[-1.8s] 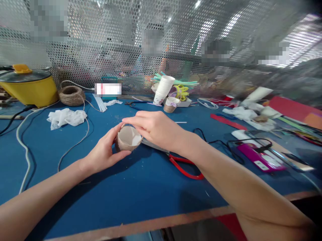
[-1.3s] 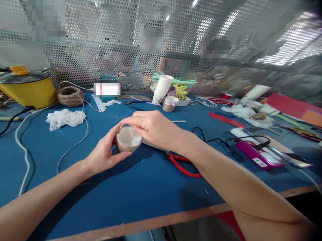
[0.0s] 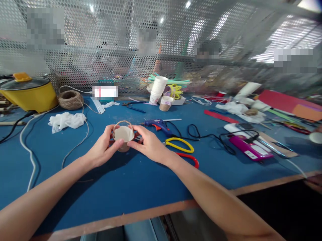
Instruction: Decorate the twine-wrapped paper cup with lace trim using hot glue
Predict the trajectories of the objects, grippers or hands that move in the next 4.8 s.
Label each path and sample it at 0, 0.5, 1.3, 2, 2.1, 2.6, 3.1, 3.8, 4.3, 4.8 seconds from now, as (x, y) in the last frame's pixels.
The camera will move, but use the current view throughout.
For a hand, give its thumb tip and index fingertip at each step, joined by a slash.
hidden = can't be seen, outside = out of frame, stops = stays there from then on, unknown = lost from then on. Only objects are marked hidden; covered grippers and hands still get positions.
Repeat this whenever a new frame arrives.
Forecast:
twine-wrapped paper cup: (123, 139) (124, 139) (124, 139) (124, 139) (124, 139) (124, 139) (127, 141) (125, 144) stops
short curved twine handle: (123, 121) (125, 124) (125, 123) (125, 124) (125, 124) (125, 123) (125, 126) (103, 120) (101, 124) (101, 124)
left hand: (123, 139)/(120, 130) (118, 132)/(121, 136) (118, 132)/(121, 136) (118, 132)/(122, 136) (118, 132)/(121, 136) (118, 132)/(122, 136) (121, 134)/(124, 138) (105, 128)/(103, 126) (126, 148)/(126, 125) (134, 159)/(132, 131)
right hand: (127, 143)/(126, 128) (136, 130)/(138, 126) (140, 135)/(140, 134) (140, 137)/(139, 135) (139, 137)/(139, 136) (140, 138)/(139, 136) (128, 149)/(128, 129) (126, 156)/(123, 133) (120, 105)/(121, 105) unknown

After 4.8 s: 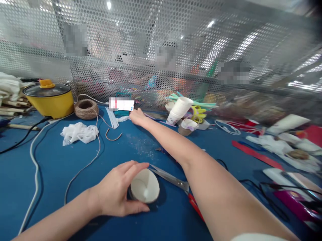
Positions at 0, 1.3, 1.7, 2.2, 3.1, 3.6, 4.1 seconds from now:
twine-wrapped paper cup: (144, 187) (143, 197) stops
white lace strip: hidden outside outside outside (125, 229) (127, 217) (134, 237)
left hand: (151, 212)/(150, 166) (147, 234)/(129, 231) outside outside (111, 189)/(104, 191) (114, 197)/(105, 199) outside/(138, 223)

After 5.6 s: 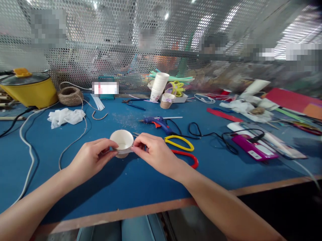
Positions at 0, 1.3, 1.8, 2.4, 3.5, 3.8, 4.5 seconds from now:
twine-wrapped paper cup: (122, 143) (126, 176) (127, 175) (127, 176) (135, 174) (135, 176) (136, 179)
white lace strip: (122, 151) (119, 163) (123, 164) (127, 164) (129, 158) (131, 162) (131, 162)
left hand: (114, 151)/(116, 149) (113, 160)/(115, 158) (122, 168)/(123, 161) (129, 159)/(123, 165) (122, 161)/(112, 160) (121, 164)/(112, 165) (121, 164)/(117, 159)
right hand: (132, 147)/(134, 150) (133, 161)/(136, 163) (131, 161)/(136, 163) (130, 159)/(129, 158) (139, 155)/(142, 154) (141, 158)/(144, 157) (143, 156)/(145, 157)

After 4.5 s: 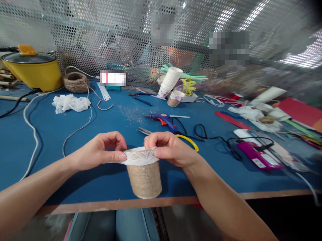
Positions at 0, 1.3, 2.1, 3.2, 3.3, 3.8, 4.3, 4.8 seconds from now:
twine-wrapped paper cup: (144, 174) (137, 174) (137, 150) (136, 148) (138, 147) (148, 156) (143, 164) (140, 168)
white lace strip: (139, 157) (132, 158) (128, 136) (126, 147) (127, 146) (133, 143) (129, 149) (135, 154)
left hand: (129, 158)/(124, 152) (126, 157)/(121, 160) (116, 139)/(117, 122) (129, 155)/(122, 139) (129, 156)/(122, 141) (119, 147)/(113, 153) (121, 143)/(121, 142) (143, 149)/(131, 157)
right hand: (153, 153)/(153, 153) (146, 153)/(149, 153) (145, 141)/(148, 142) (141, 142)/(145, 144) (143, 141)/(146, 143) (150, 141)/(153, 142) (148, 146)/(151, 146) (145, 149)/(147, 150)

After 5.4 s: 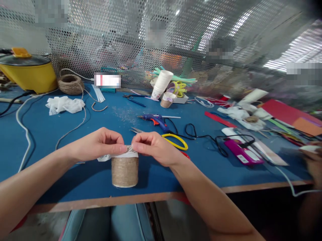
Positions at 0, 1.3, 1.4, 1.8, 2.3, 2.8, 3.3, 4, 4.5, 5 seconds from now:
twine-wrapped paper cup: (125, 169) (153, 161) (151, 164) (129, 187) (121, 155) (120, 150) (123, 142) (123, 143) (122, 142) (126, 144)
white lace strip: (122, 154) (141, 143) (140, 145) (125, 169) (122, 142) (122, 143) (123, 141) (116, 145) (116, 145) (119, 147)
blue hot glue gun: (155, 120) (155, 120) (155, 120) (155, 120) (155, 120) (155, 120) (155, 120) (155, 120) (156, 117) (164, 124)
left hand: (129, 149)/(117, 157) (125, 157)/(123, 157) (125, 157)/(124, 157) (128, 158)/(128, 158) (116, 127)/(118, 128) (116, 143)/(114, 147) (119, 140)/(117, 144) (118, 138)/(117, 142) (117, 138)/(114, 143) (119, 140)/(117, 146)
right hand: (130, 147)/(134, 151) (156, 127)/(159, 137) (153, 130)/(157, 140) (136, 155)/(140, 159) (130, 138)/(133, 145) (134, 133)/(133, 135) (128, 143)/(133, 148) (159, 116)/(159, 118) (157, 122)/(158, 118) (151, 134)/(149, 132)

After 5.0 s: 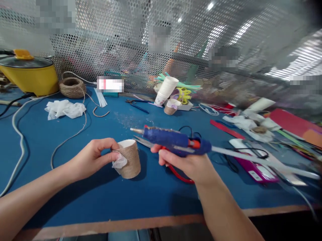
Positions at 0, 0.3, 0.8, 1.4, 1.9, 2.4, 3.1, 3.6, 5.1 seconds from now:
twine-wrapped paper cup: (128, 159) (127, 149) (127, 149) (127, 149) stops
white lace strip: (120, 161) (119, 156) stops
blue hot glue gun: (174, 141) (170, 153) (163, 154) (165, 155) (168, 155) (168, 156) (168, 157) (170, 158) (178, 151)
left hand: (120, 153)/(118, 159) (118, 146)/(117, 152) (118, 145)/(116, 152) (119, 146)/(118, 153) stops
right hand: (157, 149)/(154, 146) (154, 160)/(157, 157) (152, 160)/(155, 159) (153, 161)/(155, 160) (157, 159)/(157, 158) (156, 161)/(158, 161) (156, 162)/(157, 159) (158, 163)/(158, 157) (162, 157)/(161, 154)

